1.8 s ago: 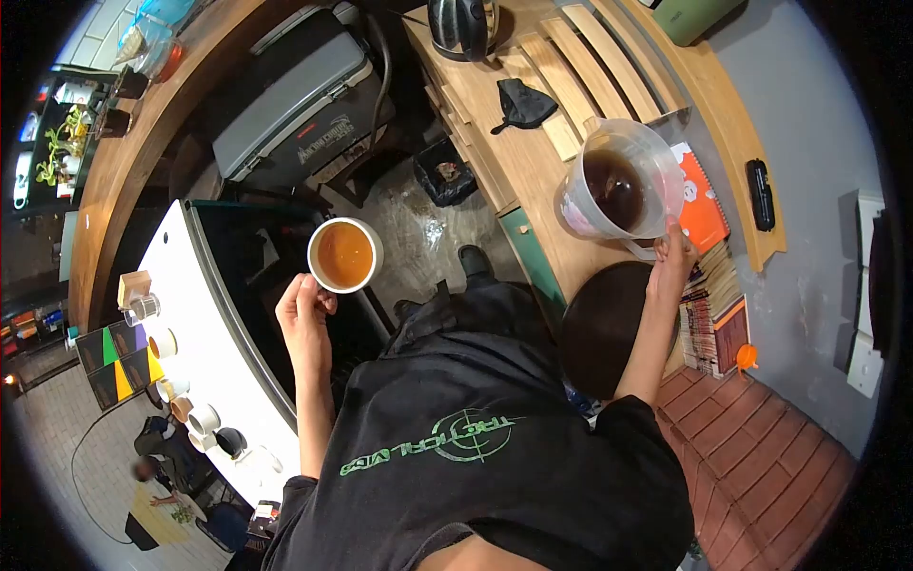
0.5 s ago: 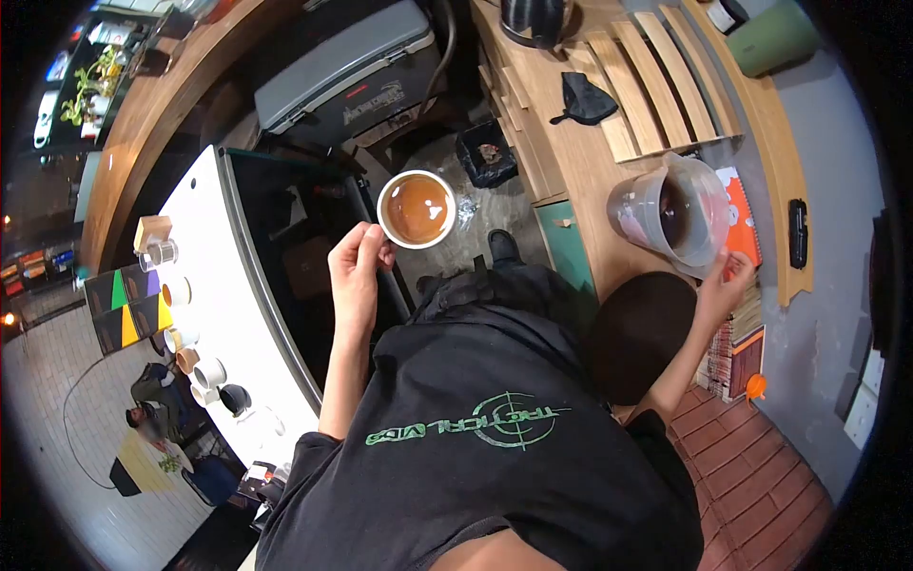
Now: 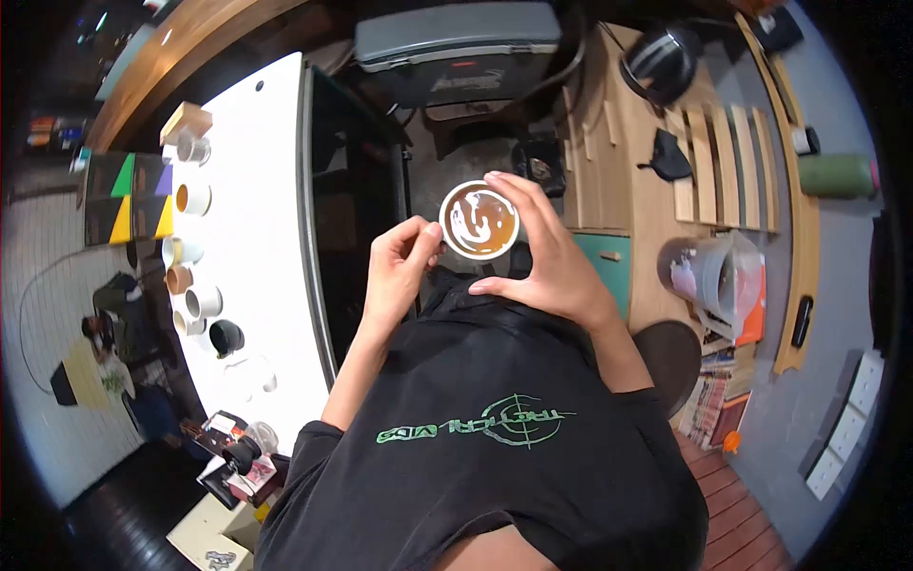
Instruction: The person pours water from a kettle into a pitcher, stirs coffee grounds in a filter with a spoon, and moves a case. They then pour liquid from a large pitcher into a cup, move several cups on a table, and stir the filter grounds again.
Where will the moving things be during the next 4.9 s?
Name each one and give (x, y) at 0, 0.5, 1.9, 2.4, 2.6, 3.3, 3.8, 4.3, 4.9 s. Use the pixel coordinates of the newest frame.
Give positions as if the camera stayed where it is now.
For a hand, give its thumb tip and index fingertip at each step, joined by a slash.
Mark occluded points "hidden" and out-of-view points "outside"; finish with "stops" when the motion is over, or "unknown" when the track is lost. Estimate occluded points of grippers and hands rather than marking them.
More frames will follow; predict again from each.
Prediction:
white cup with figurine handle: (478, 221) (325, 242) (231, 229) (223, 236) stops
black cup with figurine handle: (225, 337) (225, 337) (225, 337) (224, 334) (225, 336) (240, 318) (272, 273) (361, 237) (563, 224)
left hand: (437, 225)/(442, 249) (292, 256)/(302, 276) (223, 312)/(194, 333) (225, 313)/(195, 335) (226, 316)/(198, 340) (238, 303)/(212, 328) (279, 277)/(219, 281) (390, 260)/(328, 207) (607, 265)/(572, 169)
right hand: (482, 284)/(495, 180) (320, 276)/(281, 213) (236, 239)/(211, 221) (228, 247)/(207, 227) (221, 250)/(197, 223) (225, 251)/(208, 229) (252, 260)/(251, 250) (361, 242)/(359, 199) (686, 212)/(677, 219)

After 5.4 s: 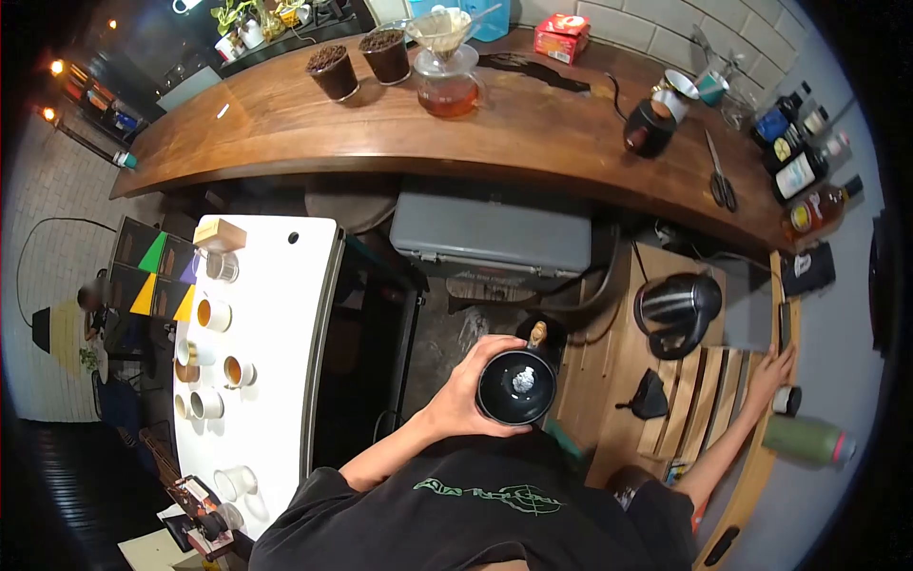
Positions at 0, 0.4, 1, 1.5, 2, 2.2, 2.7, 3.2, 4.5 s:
clear plastic pitcher: (631, 485) (631, 485) (631, 485) (631, 485) (631, 485) (651, 485) (653, 475) (637, 497) (540, 524)
black cup with figurine handle: (515, 387) (518, 307) (516, 316) (529, 352) (554, 505) (556, 539) (548, 541) (531, 525) (413, 545)
left hand: (526, 429)/(522, 343) (526, 354)/(525, 265) (522, 364)/(525, 273) (535, 396)/(536, 314) (553, 526)/(564, 477) (552, 556)/(568, 513) (547, 555)/(558, 516) (537, 537)/(537, 503) (429, 557)/(411, 529)
right hand: (778, 348)/(794, 342) (782, 356)/(791, 350) (784, 363)/(790, 357) (700, 381)/(702, 384) (657, 557)/(672, 555) (654, 556)/(661, 552) (654, 541)/(652, 541) outside outside

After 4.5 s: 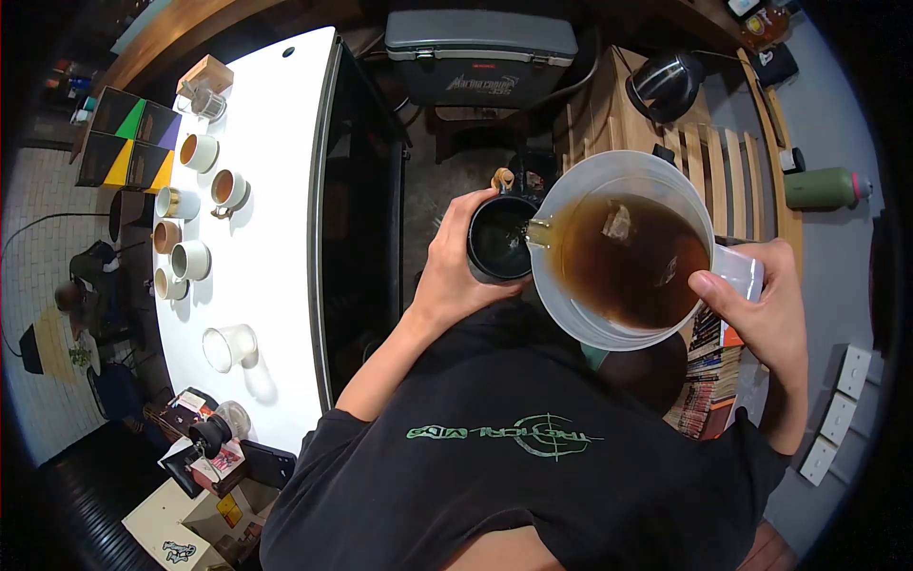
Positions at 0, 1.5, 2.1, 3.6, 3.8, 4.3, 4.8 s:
clear plastic pitcher: (622, 250) (615, 268) (647, 269) (699, 255) stops
black cup with figurine handle: (502, 238) (492, 249) (527, 248) (599, 255) (600, 252) (557, 238) (375, 233)
left hand: (524, 275)/(498, 192) (511, 283)/(486, 204) (546, 286)/(523, 200) (615, 291)/(593, 209) (617, 290)/(595, 207) (582, 274)/(545, 192) (417, 255)/(349, 198)
right hand: (694, 274)/(715, 275) (683, 301)/(718, 288) (726, 307)/(724, 311) (731, 298)/(722, 297) (728, 301)/(718, 299) (750, 280)/(756, 279) (542, 161)/(548, 147)

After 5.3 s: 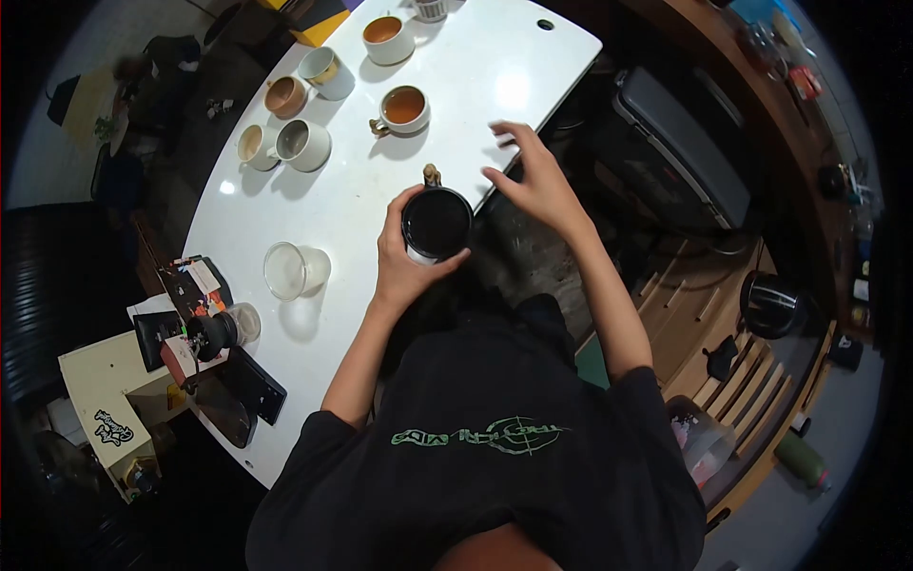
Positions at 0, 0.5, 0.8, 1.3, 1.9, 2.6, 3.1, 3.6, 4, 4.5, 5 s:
white cup with figurine handle: (404, 110) (403, 111) (403, 112) (375, 154) (331, 196) (284, 208) (266, 206) stops
black cup with figurine handle: (437, 223) (388, 194) (374, 201) (314, 213) (253, 230) (234, 235) (232, 248) (238, 248) (241, 249) (236, 243) (236, 243)
white mug with gray interior: (301, 144) (301, 144) (301, 144) (301, 144) (301, 144) (301, 144) (301, 144) (301, 144) (298, 142) (363, 130) (402, 124)
clear glass cup: (295, 270) (295, 270) (295, 270) (295, 270) (295, 270) (295, 270) (295, 270) (295, 270) (295, 270) (293, 272) (309, 246)
left hand: (468, 253)/(424, 190) (417, 210)/(370, 173) (406, 218)/(360, 179) (345, 233)/(301, 188) (278, 242)/(242, 210) (255, 237)/(224, 227) (251, 244)/(221, 244) (256, 245)/(226, 247) (259, 249)/(225, 252) (287, 288)/(251, 276) (333, 249)/(289, 238)
right hand: (490, 172)/(497, 129) (409, 141)/(397, 83) (405, 132)/(391, 85) (378, 176)/(364, 126) (338, 216)/(319, 170) (289, 227)/(274, 184) (270, 227)/(259, 180) (282, 173)/(275, 123) (293, 164)/(297, 115) (352, 150)/(363, 98) (357, 105)/(366, 50)

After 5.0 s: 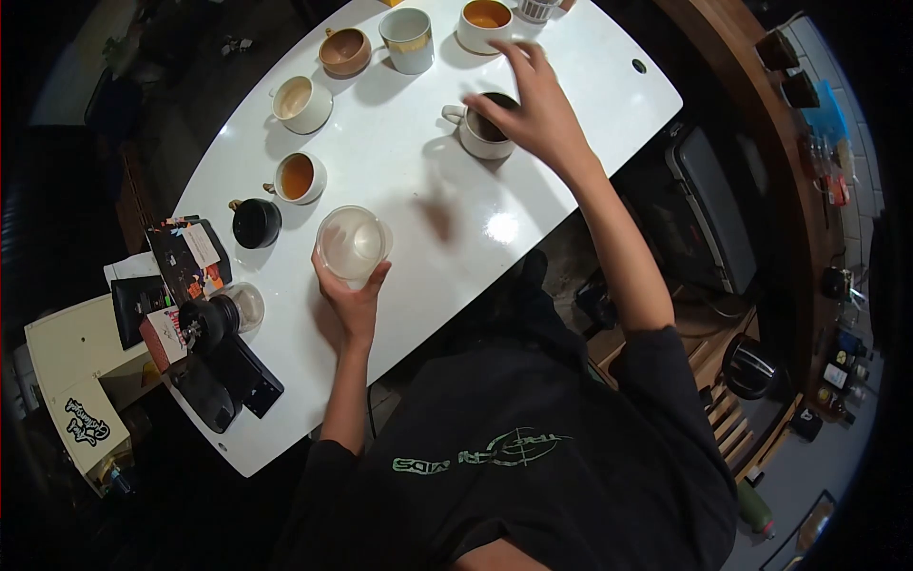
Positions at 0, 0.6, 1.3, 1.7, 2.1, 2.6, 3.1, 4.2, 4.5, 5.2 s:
clear glass cup: (352, 243) (407, 212) (407, 212) (407, 212) (407, 212) (407, 212) (407, 212) (407, 212) (407, 212) hidden
white mug with gold band: (407, 40) (402, 39) (598, 55) (600, 79) stops
cream mug: (301, 104) (301, 104) (304, 103) (369, 90) (421, 103) stops
brown ceramic cup: (345, 53) (345, 53) (345, 53) (345, 53) (345, 53) (345, 53) (350, 49) (431, 45) stops
white cup with orange interior: (485, 26) (485, 26) (485, 26) (485, 26) (485, 26) (485, 26) (483, 29) (519, 38) stops
left hand: (393, 260)/(332, 231) (360, 239)/(301, 196) (323, 111)/(284, 81) (389, 109)/(353, 65) (435, 124)/(409, 75) (427, 106)/(394, 42) (369, 55)/(336, 29) (665, 74)/outside (784, 230)/(791, 200) (834, 177)/(840, 143)
right hand: (468, 100)/(496, 40) (389, 53)/(406, 10) (584, 69)/(609, 36) (590, 95)/(613, 62) (588, 103)/(611, 71) (591, 75)/(624, 44) (482, 47)/(471, 1) (750, 252)/(749, 264) (806, 265)/(797, 272) (837, 247)/(830, 253)

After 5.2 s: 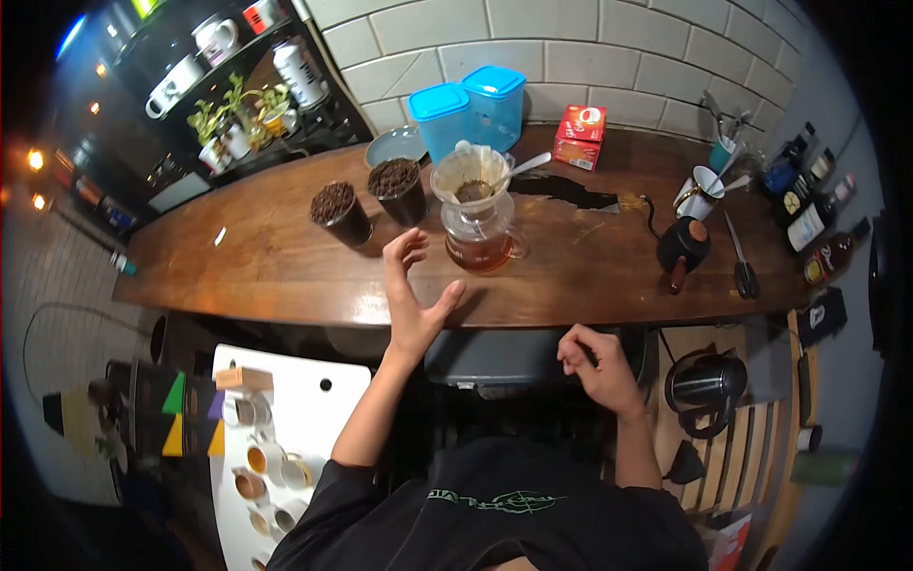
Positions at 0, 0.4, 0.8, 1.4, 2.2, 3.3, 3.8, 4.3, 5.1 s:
metal spoon: (514, 173) (514, 173) (509, 174) (464, 149) (493, 164) (493, 158) (461, 140) (466, 156) (463, 147)
left hand: (464, 283)/(418, 233) (468, 257)/(432, 204) (483, 242)/(445, 188) (481, 249)/(453, 200) (483, 233)/(451, 175) (480, 244)/(467, 187) (480, 246)/(467, 187) (479, 248)/(470, 190) (477, 252)/(473, 199)
right hand: (563, 344)/(568, 356) (549, 215)/(546, 232) (518, 159)/(526, 175) (472, 144)/(479, 135) (498, 146)/(513, 156) (501, 133)/(514, 151) (471, 136)/(476, 124) (475, 158)/(480, 147) (470, 151)/(475, 144)

